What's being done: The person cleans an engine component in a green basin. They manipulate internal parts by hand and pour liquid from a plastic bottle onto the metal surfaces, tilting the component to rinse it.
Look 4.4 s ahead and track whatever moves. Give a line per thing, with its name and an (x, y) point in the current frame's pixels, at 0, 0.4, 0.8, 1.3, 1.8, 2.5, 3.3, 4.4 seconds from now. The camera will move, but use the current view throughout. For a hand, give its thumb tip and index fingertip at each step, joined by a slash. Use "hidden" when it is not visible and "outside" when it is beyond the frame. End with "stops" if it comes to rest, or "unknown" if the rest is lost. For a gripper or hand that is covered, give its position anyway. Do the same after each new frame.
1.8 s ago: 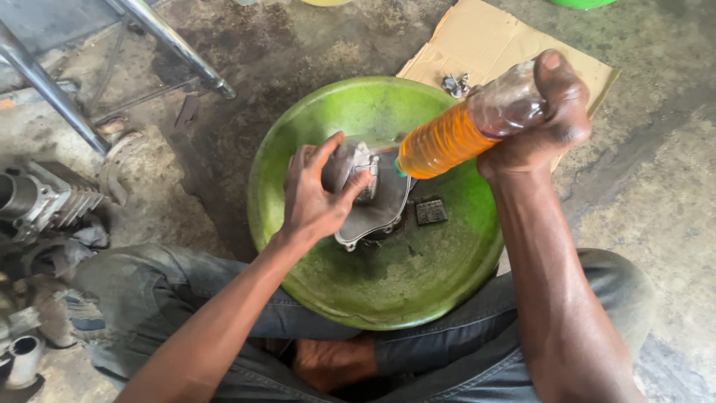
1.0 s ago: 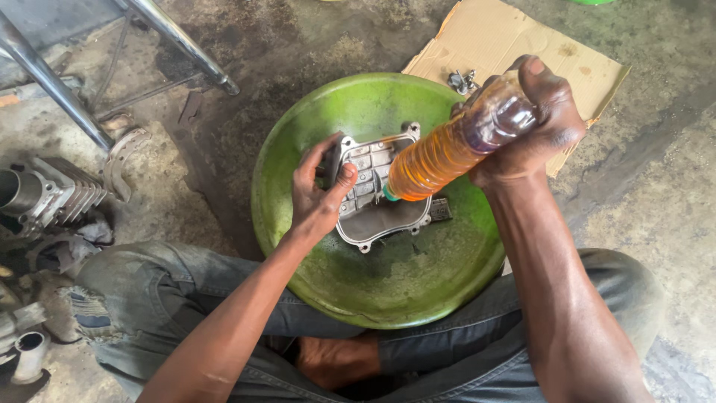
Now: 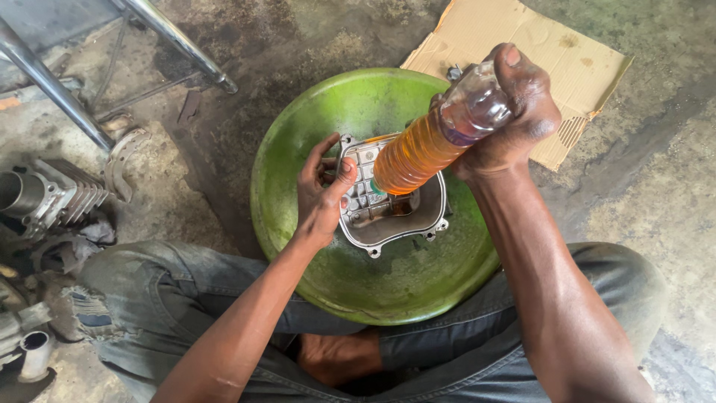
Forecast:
silver metal engine cover: (387, 190) (381, 183) (383, 182) (377, 182) (379, 183) (376, 186) (382, 169) (386, 169)
plastic bottle of orange liquid with teal cap: (443, 132) (432, 148) (435, 139) (458, 128) (446, 142) (530, 96) (488, 117) (516, 100)
left hand: (353, 164)/(339, 137) (351, 161)/(332, 130) (351, 159)/(331, 128) (363, 159)/(325, 125) (349, 160)/(319, 132) (329, 154)/(337, 165) (373, 141)/(341, 116) (381, 125)/(326, 106)
right hand: (518, 49)/(490, 54) (513, 56)/(479, 72) (519, 61)/(484, 82) (544, 66)/(509, 89) (526, 70)/(496, 102) (639, 56)/(595, 62) (631, 80)/(571, 74) (684, 34)/(619, 32)

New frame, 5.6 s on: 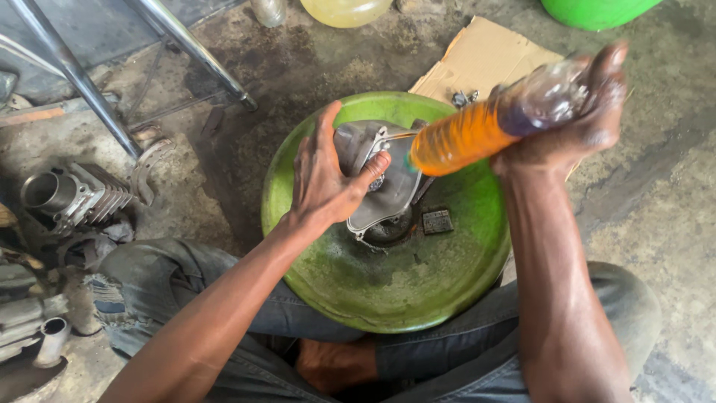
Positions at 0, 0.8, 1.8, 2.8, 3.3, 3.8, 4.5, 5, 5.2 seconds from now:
silver metal engine cover: (378, 177) (382, 177) (375, 134) (377, 173) (382, 177) (379, 179) (382, 183) (380, 193) (370, 195)
plastic bottle of orange liquid with teal cap: (498, 121) (479, 123) (530, 118) (551, 133) (527, 135) (523, 136) (534, 122) (533, 128) (536, 129)
left hand: (387, 160)/(330, 102) (384, 150)/(327, 109) (396, 159)/(329, 82) (382, 207)/(388, 140) (387, 208)/(400, 152) (382, 214)/(391, 167) (384, 222)/(389, 178) (373, 228)/(381, 200) (382, 223)/(380, 216)
right hand: (627, 73)/(570, 86) (590, 58)/(548, 82) (619, 127)/(589, 98) (694, 98)/(632, 98) (685, 76)/(663, 56) (675, 71)/(667, 55) (685, 78)/(675, 64) (686, 80)/(628, 63) (680, 73)/(653, 42)

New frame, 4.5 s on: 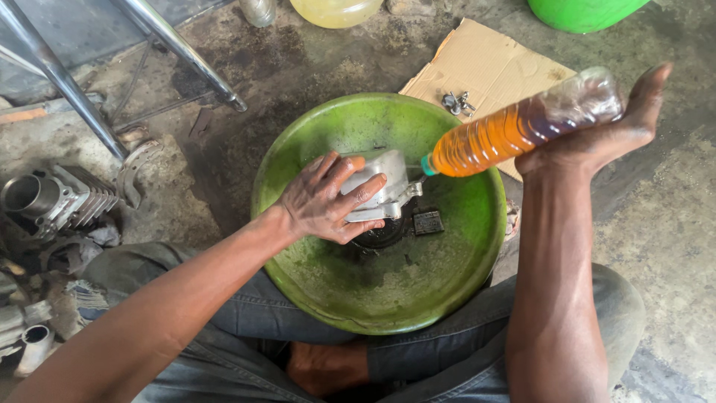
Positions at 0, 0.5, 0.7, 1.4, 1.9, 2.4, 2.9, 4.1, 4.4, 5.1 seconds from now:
silver metal engine cover: (376, 186) (374, 196) (364, 198) (372, 196) (383, 200) (400, 205) (374, 218) (359, 156) (357, 158) (359, 141)
plastic bottle of orange liquid with teal cap: (524, 125) (523, 132) (526, 133) (521, 132) (516, 129) (518, 128) (552, 130) (517, 127) (510, 123) (505, 134)
left hand: (378, 225)/(382, 181) (367, 231)/(375, 203) (376, 225)/(374, 219) (382, 239)/(384, 237) (393, 245)/(400, 247) (411, 256)/(421, 260) (419, 156)/(398, 141) (272, 87)/(301, 118) (263, 90)/(296, 119) (240, 86)/(289, 111)
right hand: (667, 83)/(657, 70) (668, 86)/(613, 69) (662, 79)/(637, 49) (670, 81)/(661, 57) (644, 80)/(638, 55) (643, 67)/(637, 48) (698, 88)/(626, 64) (665, 60)/(629, 56) (663, 60)/(615, 48) (581, 89)/(590, 62)

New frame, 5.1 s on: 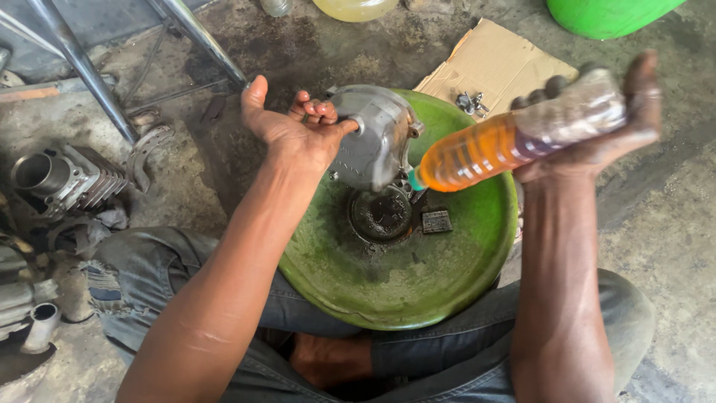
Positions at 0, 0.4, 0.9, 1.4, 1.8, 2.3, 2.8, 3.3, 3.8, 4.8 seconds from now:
silver metal engine cover: (368, 137) (355, 122) (322, 157) (338, 159) (342, 163) (332, 179) (340, 192) (336, 198) (338, 225) (365, 157)
plastic bottle of orange liquid with teal cap: (518, 134) (554, 120) (562, 126) (554, 127) (558, 129) (570, 126) (567, 134) (559, 128) (557, 132) (569, 122)
left hand: (251, 77)/(300, 103) (269, 114)/(289, 133) (282, 155)/(297, 167) (306, 166)/(329, 161) (311, 174)/(336, 171) (326, 167)/(351, 160) (325, 160)/(355, 160) (325, 147)/(362, 156) (322, 144)/(352, 165) (350, 176)/(371, 181)
right hand: (600, 90)/(609, 64) (690, 90)/(672, 56) (699, 107)/(698, 66) (706, 114)/(634, 95) (710, 96)/(643, 79) outside/(643, 82) (700, 115)/(637, 86) (697, 107)/(620, 89) (701, 104)/(614, 92) outside/(654, 85)

